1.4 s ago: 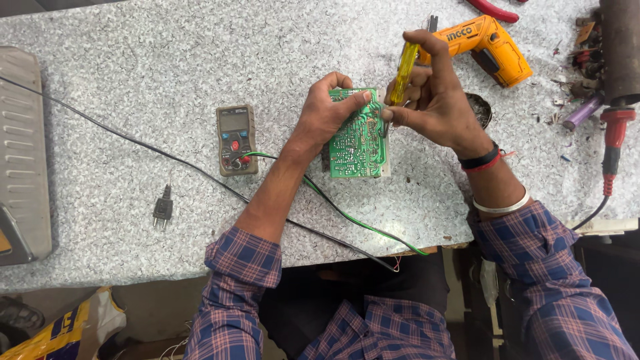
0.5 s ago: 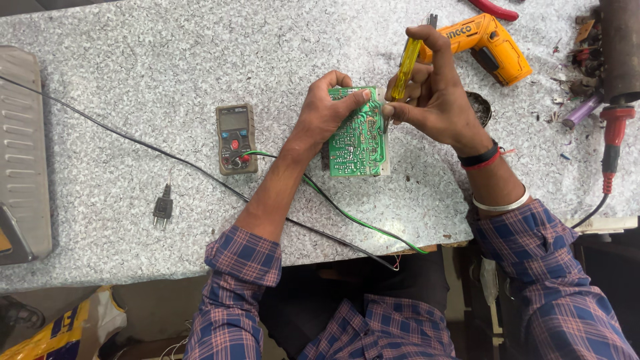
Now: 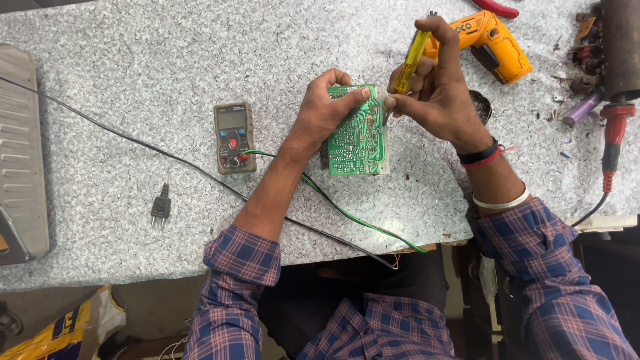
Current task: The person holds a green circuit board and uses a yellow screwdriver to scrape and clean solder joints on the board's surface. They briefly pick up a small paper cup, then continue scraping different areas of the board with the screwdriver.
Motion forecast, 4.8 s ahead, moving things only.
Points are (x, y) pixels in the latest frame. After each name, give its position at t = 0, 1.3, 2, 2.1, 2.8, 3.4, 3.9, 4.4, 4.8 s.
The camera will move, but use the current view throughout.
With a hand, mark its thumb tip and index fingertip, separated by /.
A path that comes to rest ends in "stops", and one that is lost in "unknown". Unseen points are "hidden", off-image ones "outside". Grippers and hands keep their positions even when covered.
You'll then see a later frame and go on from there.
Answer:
yellow-handled screwdriver: (406, 74) (417, 68) (411, 71) (410, 71) (430, 70) (438, 69) (452, 67) (456, 57) (449, 63)
left hand: (366, 92)/(352, 89) (367, 91)/(352, 89) (366, 92)/(353, 89) (368, 92)/(353, 90) (366, 90)/(350, 87) (365, 88)/(346, 81) (363, 87)/(343, 82) stops
right hand: (386, 102)/(421, 30) (405, 87)/(420, 19) (379, 97)/(398, 35) (381, 95)/(397, 35) (408, 71)/(412, 73) (429, 54)/(423, 74) (464, 42)/(450, 80) (457, 36)/(442, 59) (453, 35)/(427, 52)

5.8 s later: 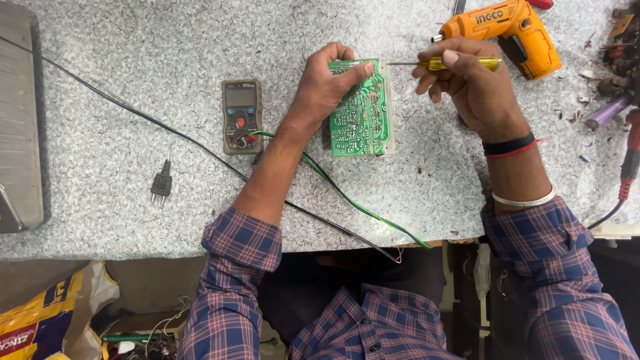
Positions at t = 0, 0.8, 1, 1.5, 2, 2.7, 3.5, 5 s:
yellow-handled screwdriver: (447, 64) (441, 80) (440, 80) (439, 88) (443, 90) (441, 99) stops
right hand: (447, 57)/(427, 58) (410, 89)/(404, 89) (410, 87)/(402, 87) (403, 106)/(399, 101) (407, 108)/(401, 103) (405, 110)/(404, 105) (405, 108)/(402, 104) (409, 105)/(401, 103)

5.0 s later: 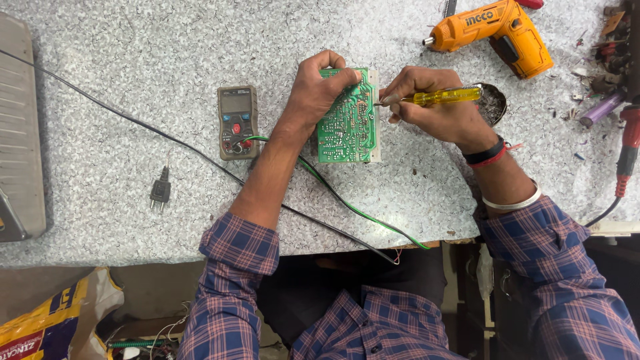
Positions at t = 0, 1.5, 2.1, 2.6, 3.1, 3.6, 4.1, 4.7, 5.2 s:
yellow-handled screwdriver: (430, 98) (428, 96) (432, 96) (431, 95) (429, 93) (434, 89) (432, 92) (439, 75) (423, 82)
right hand: (403, 107)/(395, 105) (397, 101)/(391, 99) (400, 101)/(393, 101) (403, 101)/(396, 99) (398, 100)/(392, 97) (397, 96)/(395, 91) (394, 111)/(391, 107) (401, 69)/(396, 64) (383, 95)/(407, 74)

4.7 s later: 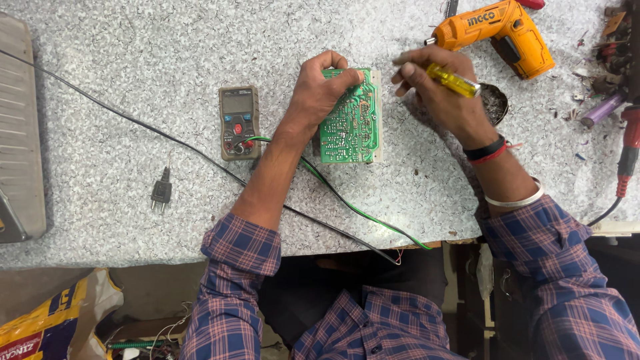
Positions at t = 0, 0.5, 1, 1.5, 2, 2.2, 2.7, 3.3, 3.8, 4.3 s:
green circuit board: (349, 116) (355, 119) (358, 125) (358, 126) (355, 121) (355, 121) (355, 121) (355, 120) (358, 122) (357, 127)
yellow-handled screwdriver: (440, 75) (424, 83) (418, 93) (425, 81) (455, 69) (437, 75) stops
left hand: (360, 74)/(349, 77) (366, 78)/(350, 79) (371, 87)/(358, 85) (372, 87)/(360, 87) (366, 78)/(356, 79) (366, 78)/(356, 80) (368, 78)/(357, 81) (377, 85)/(372, 73) (379, 87)/(373, 78) (381, 91)/(373, 83)
right hand: (402, 69)/(397, 65) (385, 96)/(409, 75) (385, 120)/(400, 87) (397, 72)/(409, 70) (426, 62)/(419, 68) (414, 82)/(409, 78) (421, 82)/(411, 88) (422, 61)/(407, 83) stops

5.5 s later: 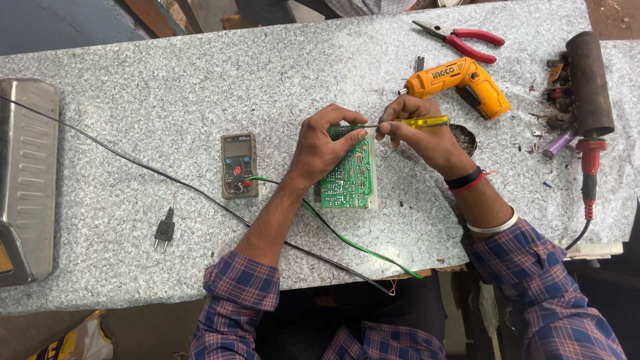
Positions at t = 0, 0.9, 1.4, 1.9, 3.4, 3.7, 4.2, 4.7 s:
right hand: (384, 125)/(385, 125) (387, 126)/(388, 124) (391, 113)/(390, 120) (393, 112)/(394, 119) (381, 143)/(379, 138) (385, 143)/(382, 139) (383, 145)/(380, 142) (382, 146)/(379, 144)

